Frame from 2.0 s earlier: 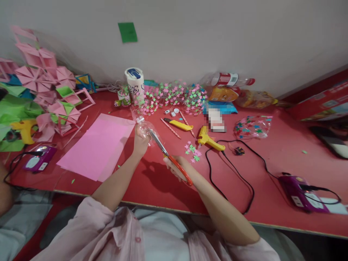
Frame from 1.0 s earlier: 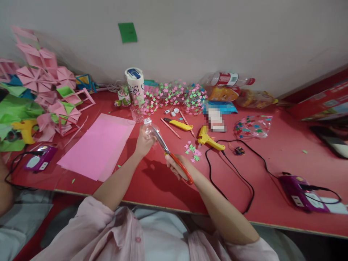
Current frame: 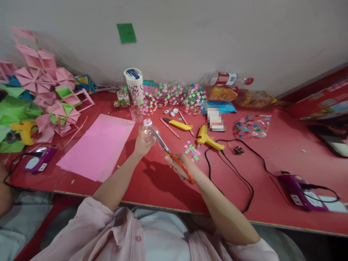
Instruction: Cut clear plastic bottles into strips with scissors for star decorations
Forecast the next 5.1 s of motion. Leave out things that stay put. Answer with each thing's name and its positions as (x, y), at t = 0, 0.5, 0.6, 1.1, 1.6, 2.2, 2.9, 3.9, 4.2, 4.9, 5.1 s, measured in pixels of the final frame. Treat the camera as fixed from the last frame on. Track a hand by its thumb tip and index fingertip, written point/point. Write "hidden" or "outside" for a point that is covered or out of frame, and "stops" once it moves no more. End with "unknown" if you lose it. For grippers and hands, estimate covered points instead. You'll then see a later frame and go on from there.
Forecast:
scissors with orange and yellow handles: (171, 154) (168, 155) (168, 154) (172, 146) (172, 148) (171, 154) (166, 156) stops
clear plastic bottle top section: (149, 132) (142, 129) (140, 128) (160, 141) (160, 142) (139, 129) (138, 128) (137, 127) (138, 128) (141, 129) (142, 129)
left hand: (156, 137)/(148, 127) (149, 129)/(143, 123) (146, 127)/(139, 122) (157, 139)/(161, 130) (163, 140)/(160, 132) (143, 125)/(139, 124) (144, 126)/(138, 125) (142, 126)/(136, 123) unknown
right hand: (161, 156)/(172, 166) (161, 157)/(168, 167) (162, 156)/(169, 166) (171, 151)/(179, 153) (173, 154)/(178, 153) (163, 164)/(173, 164) (159, 162)/(168, 168) (158, 159)/(169, 168) (158, 159)/(167, 167) (159, 155)/(167, 166) (158, 155)/(167, 166)

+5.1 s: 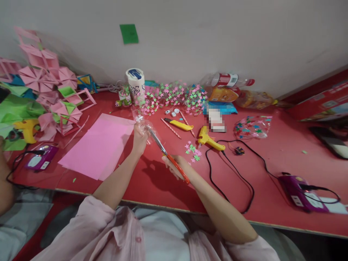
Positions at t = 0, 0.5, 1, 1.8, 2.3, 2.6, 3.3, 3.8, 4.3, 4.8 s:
scissors with orange and yellow handles: (167, 154) (168, 154) (168, 154) (169, 153) (170, 153) (171, 152) (171, 152) (171, 152) (168, 153) (174, 140)
clear plastic bottle top section: (144, 129) (145, 130) (146, 130) (147, 130) (149, 130) (149, 130) (150, 130) (150, 130) (140, 127) (154, 135)
left hand: (150, 130)/(143, 124) (153, 133)/(146, 124) (152, 131)/(146, 124) (154, 132)/(147, 125) (155, 133)/(147, 124) (156, 135)/(148, 124) (156, 136)/(148, 124) (156, 135)/(148, 124) (145, 126)/(140, 124) (154, 131)/(153, 128)
right hand: (159, 155)/(168, 166) (161, 154)/(169, 165) (160, 156)/(170, 165) (161, 154)/(169, 164) (162, 153)/(171, 164) (162, 153)/(171, 164) (163, 153)/(172, 164) (163, 153)/(171, 165) (162, 156)/(167, 165) (163, 144)/(173, 147)

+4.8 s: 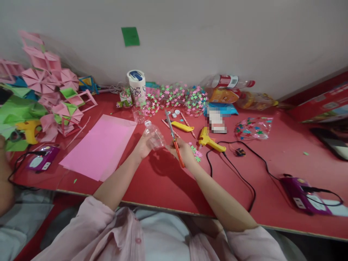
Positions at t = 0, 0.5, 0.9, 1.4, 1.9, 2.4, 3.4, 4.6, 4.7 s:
scissors with orange and yellow handles: (175, 141) (170, 148) (169, 148) (173, 149) (166, 155) (166, 154) (166, 155) (167, 154) (168, 153)
clear plastic bottle top section: (154, 136) (158, 140) (159, 140) (142, 130) (137, 128) (139, 128) (140, 128) (143, 130) (145, 130)
left hand: (155, 132)/(154, 129) (161, 139)/(159, 133) (163, 140)/(159, 134) (146, 128)/(142, 126) (143, 126)/(139, 125) (144, 127)/(138, 123) (147, 129)/(140, 123) (149, 129)/(144, 122) (152, 130)/(145, 124)
right hand: (164, 145)/(174, 149) (170, 152)/(170, 151) (170, 152)/(170, 151) (165, 156)/(173, 158) (160, 162)/(171, 167) (159, 161)/(168, 167) (159, 157)/(167, 167) (160, 156)/(169, 164) (161, 155)/(169, 164)

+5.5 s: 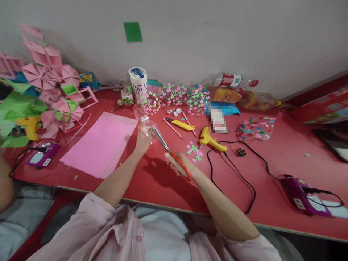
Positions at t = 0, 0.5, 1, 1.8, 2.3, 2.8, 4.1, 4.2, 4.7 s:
scissors with orange and yellow handles: (170, 152) (170, 151) (171, 151) (172, 151) (170, 151) (168, 153) (177, 147) (176, 147) (169, 155)
clear plastic bottle top section: (147, 128) (147, 128) (149, 129) (149, 129) (147, 128) (139, 127) (147, 131) (142, 128) (138, 128)
left hand: (154, 131)/(147, 123) (155, 131)/(148, 124) (156, 132)/(148, 124) (156, 132)/(147, 122) (156, 132)/(147, 124) (145, 125)/(140, 123) (151, 128)/(149, 127) (145, 125)/(142, 124) (142, 124)/(140, 123)
right hand: (162, 152)/(169, 163) (161, 153)/(170, 162) (161, 153)/(171, 163) (163, 153)/(174, 164) (163, 153)/(169, 164) (160, 157)/(169, 165) (167, 151)/(173, 153) (166, 154)/(173, 155) (162, 161)/(174, 167)

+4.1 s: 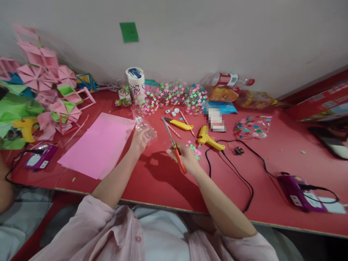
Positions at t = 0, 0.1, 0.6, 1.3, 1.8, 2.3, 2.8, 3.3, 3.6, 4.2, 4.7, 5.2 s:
scissors with orange and yellow handles: (175, 146) (174, 147) (168, 155) (166, 154) (166, 154) (166, 154) (166, 154) stops
clear plastic bottle top section: (146, 131) (140, 129) (136, 129) (138, 127) (139, 127) (139, 127) (140, 127) (140, 126) (143, 129) stops
left hand: (149, 128)/(147, 127) (143, 125)/(140, 125) (140, 125)/(138, 123) (145, 126)/(141, 125) (145, 127)/(141, 124) (145, 127)/(141, 123) (146, 128)/(139, 123) (146, 127)/(139, 121) (148, 129)/(142, 121) (150, 129)/(144, 124) (151, 129)/(145, 125) (153, 131)/(147, 125)
right hand: (166, 150)/(171, 153) (164, 154)/(171, 154) (161, 161)/(172, 166) (158, 158)/(166, 166) (158, 157)/(167, 165) (158, 156)/(168, 166) (158, 154)/(166, 165) (158, 155)/(167, 165) (160, 153)/(166, 165) (159, 153)/(167, 164) stops

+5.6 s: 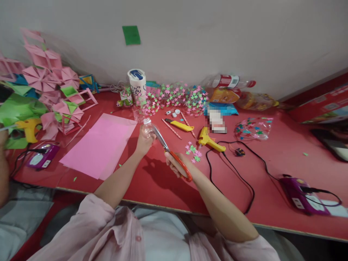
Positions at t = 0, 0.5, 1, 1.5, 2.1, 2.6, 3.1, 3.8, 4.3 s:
scissors with orange and yellow handles: (169, 152) (170, 152) (171, 152) (170, 151) (176, 144) (171, 145) (177, 143) (175, 145) (167, 154)
clear plastic bottle top section: (148, 130) (148, 129) (149, 129) (148, 129) (152, 133) (160, 140) (162, 139) (151, 135) (138, 129)
left hand: (156, 134)/(150, 127) (156, 133)/(147, 125) (156, 133)/(148, 124) (157, 134)/(149, 126) (155, 132)/(151, 127) (162, 140)/(160, 132) (162, 134)/(161, 132) (154, 131)/(151, 128) (142, 124)/(139, 123)
right hand: (162, 151)/(169, 163) (160, 154)/(172, 164) (165, 153)/(173, 165) (161, 154)/(171, 164) (165, 149)/(176, 152) (171, 153)/(175, 150) (171, 149)/(178, 149) (166, 150)/(174, 152) (161, 161)/(170, 167)

